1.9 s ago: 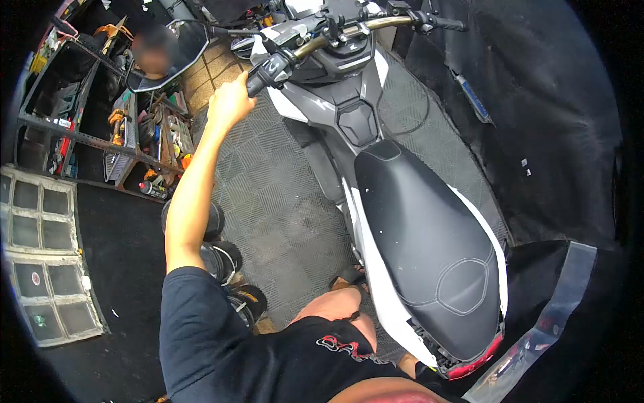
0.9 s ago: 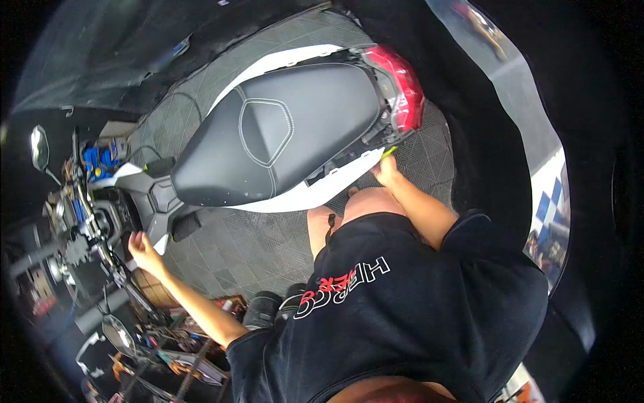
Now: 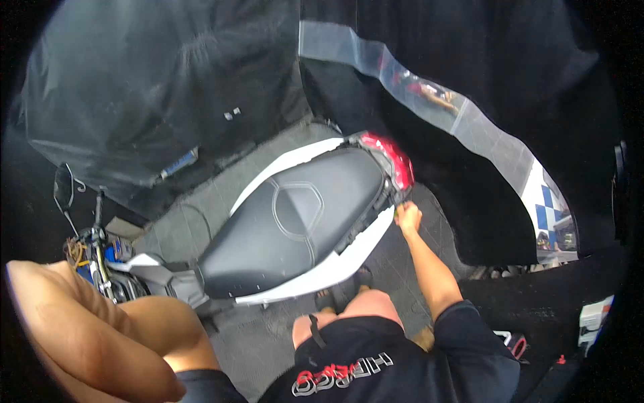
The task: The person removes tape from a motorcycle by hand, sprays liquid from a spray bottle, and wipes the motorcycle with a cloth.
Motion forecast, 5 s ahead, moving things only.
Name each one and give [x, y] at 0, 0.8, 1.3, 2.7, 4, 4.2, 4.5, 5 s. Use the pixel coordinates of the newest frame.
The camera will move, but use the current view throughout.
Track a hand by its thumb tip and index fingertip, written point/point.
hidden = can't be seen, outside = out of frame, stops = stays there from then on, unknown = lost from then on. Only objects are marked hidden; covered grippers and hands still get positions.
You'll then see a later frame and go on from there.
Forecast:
yellow-green tape strip: [399, 207] [393, 221] [400, 219] [396, 222] [362, 280] [349, 300] [333, 323] [293, 358]
right hand: [401, 206]/[401, 211] [396, 225]/[394, 229] [406, 218]/[407, 212] [400, 223]/[402, 217] [366, 314]/[365, 310] [363, 327]/[363, 322] [344, 331]/[347, 320] [290, 348]/[289, 349]

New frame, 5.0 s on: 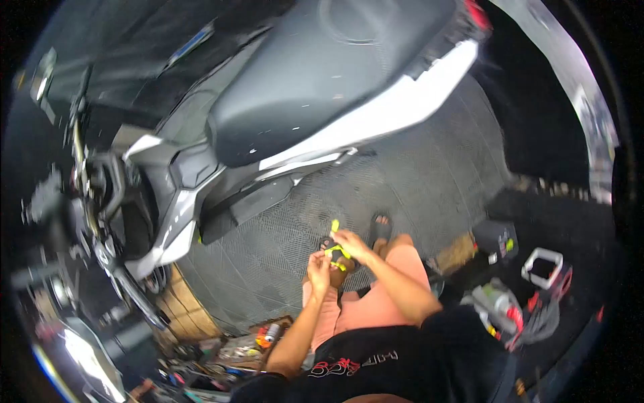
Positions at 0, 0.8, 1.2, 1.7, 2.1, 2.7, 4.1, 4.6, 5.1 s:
yellow-green tape strip: [337, 250] [334, 194] [337, 189] [362, 171] [355, 168] [354, 174] [358, 164] stops
yellow-green tape strip: hidden [198, 238] [198, 238] [198, 238] [197, 239] [197, 237] [195, 238] [199, 246] [202, 254]
left hand: [330, 256]/[328, 254] [217, 241]/[216, 241] [203, 231]/[203, 227] [197, 229]/[197, 226] [196, 229]/[196, 225] [197, 226]/[196, 222] [190, 224]/[189, 223] [200, 243]/[201, 244] [205, 256]/[207, 261]
right hand: [334, 233]/[331, 237] [329, 180]/[330, 186] [334, 179]/[333, 179] [362, 161]/[360, 160] [354, 158]/[352, 156] [354, 163]/[353, 161] [350, 159]/[355, 154] [353, 151]/[358, 139] [352, 154]/[356, 143]

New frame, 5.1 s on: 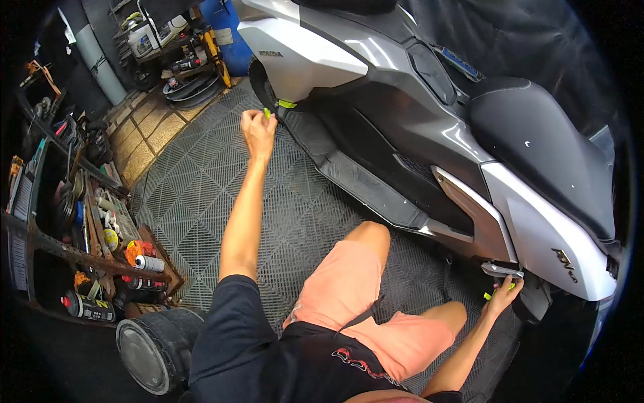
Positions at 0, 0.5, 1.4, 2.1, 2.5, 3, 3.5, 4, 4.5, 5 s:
yellow-green tape strip: [499, 290] [500, 291] [501, 290] [507, 287] [506, 288] [520, 284] hidden hidden hidden hidden
yellow-green tape strip: [279, 107] [289, 103] [292, 108] [282, 105] hidden hidden hidden hidden hidden hidden
silver folding passenger footpeg: [501, 270] [502, 270] [503, 270] [503, 271] [504, 273] [529, 275] hidden hidden hidden hidden
left hand: [273, 116]/[263, 121] [300, 109]/[293, 109] [300, 107]/[289, 106] [278, 105]/[270, 103] [282, 172]/[274, 171] [358, 250]/[355, 248] unknown

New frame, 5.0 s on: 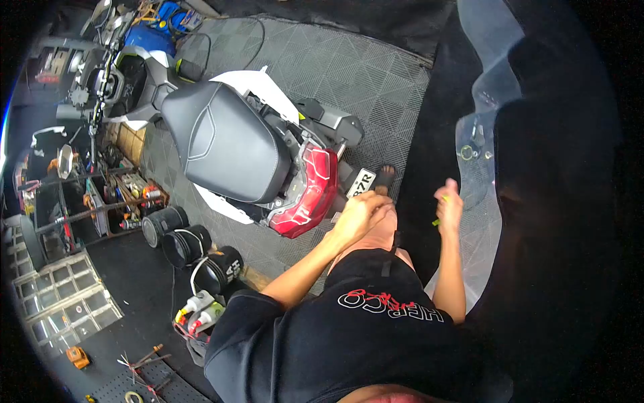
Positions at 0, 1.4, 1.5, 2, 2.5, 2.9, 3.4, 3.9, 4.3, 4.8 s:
yellow-green tape strip: [301, 116] [293, 90] [293, 81] [291, 46] [315, 21] [294, 31] [310, 14] [302, 19] [287, 20] [294, 14]
left hand: [389, 209]/[391, 201] [359, 112]/[351, 113] [355, 106]/[349, 110] [323, 86]/[323, 91] [287, 82]/[288, 83] [256, 84]/[256, 92] [254, 94]/[253, 97] [252, 79]/[254, 82] [291, 32]/[290, 33] [291, 16]/[290, 19]
right hand: [448, 184]/[438, 196] [300, 104]/[301, 100] [301, 92]/[303, 89] [321, 44]/[324, 45] [329, 23]/[331, 23] [309, 36]/[309, 36] [321, 14]/[320, 17] [314, 20]/[312, 23] [289, 29]/[291, 34] [299, 16]/[301, 18]

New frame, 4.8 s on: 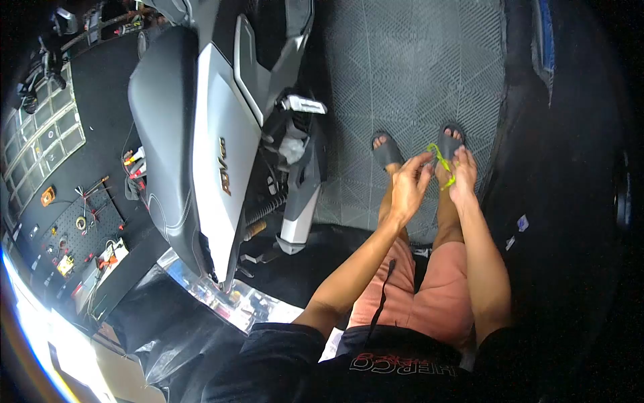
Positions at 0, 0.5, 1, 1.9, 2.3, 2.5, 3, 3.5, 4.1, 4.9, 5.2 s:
yellow-green tape strip: [442, 164] [468, 148] [440, 91] [424, 87] [428, 76] [434, 81] [412, 48] [425, 48] outside outside outside
left hand: [429, 165]/[429, 153] [322, 36]/[321, 34] outside outside outside outside outside outside outside outside outside
right hand: [462, 145]/[455, 151] [482, 127]/[480, 140] [445, 90]/[438, 99] [437, 73]/[433, 82] [445, 74]/[442, 81] [445, 72]/[442, 78] [429, 42]/[426, 50] [437, 35]/[436, 43] outside outside outside

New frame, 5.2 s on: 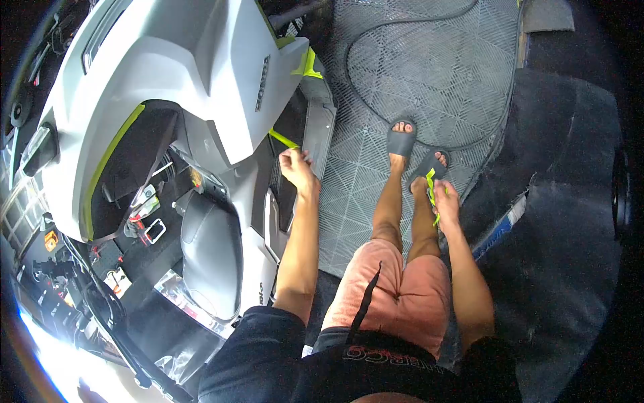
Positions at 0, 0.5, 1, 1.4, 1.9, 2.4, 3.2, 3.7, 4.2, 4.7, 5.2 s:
yellow-green tape strip: [432, 194] [442, 195] [457, 196] [446, 189] [443, 190] [446, 189] [441, 190] [412, 157] [434, 171] [428, 172] [425, 177]
yellow-green tape strip: [283, 139] [355, 122] hidden hidden hidden hidden hidden hidden hidden hidden hidden
yellow-green tape strip: [309, 74] [309, 74] [309, 74] [310, 75] [312, 75] [312, 76] [298, 99] hidden hidden hidden hidden
left hand: [293, 150]/[293, 151] [406, 211]/[404, 206] [321, 92]/[319, 92] [317, 77]/[316, 78] [311, 76]/[317, 78] [314, 77]/[318, 79] [303, 108]/[305, 114] [415, 175]/[404, 173] [313, 49]/[310, 47] [301, 41]/[300, 36] [310, 37]/[311, 32]
right hand: [437, 181]/[434, 188] [376, 150]/[369, 151] [452, 167]/[444, 168] [445, 185]/[438, 186] [440, 186]/[434, 188] [441, 186]/[434, 188] [437, 187]/[430, 190] [412, 156]/[408, 157] [434, 171]/[434, 172] [431, 174]/[430, 174] [426, 179]/[426, 178]

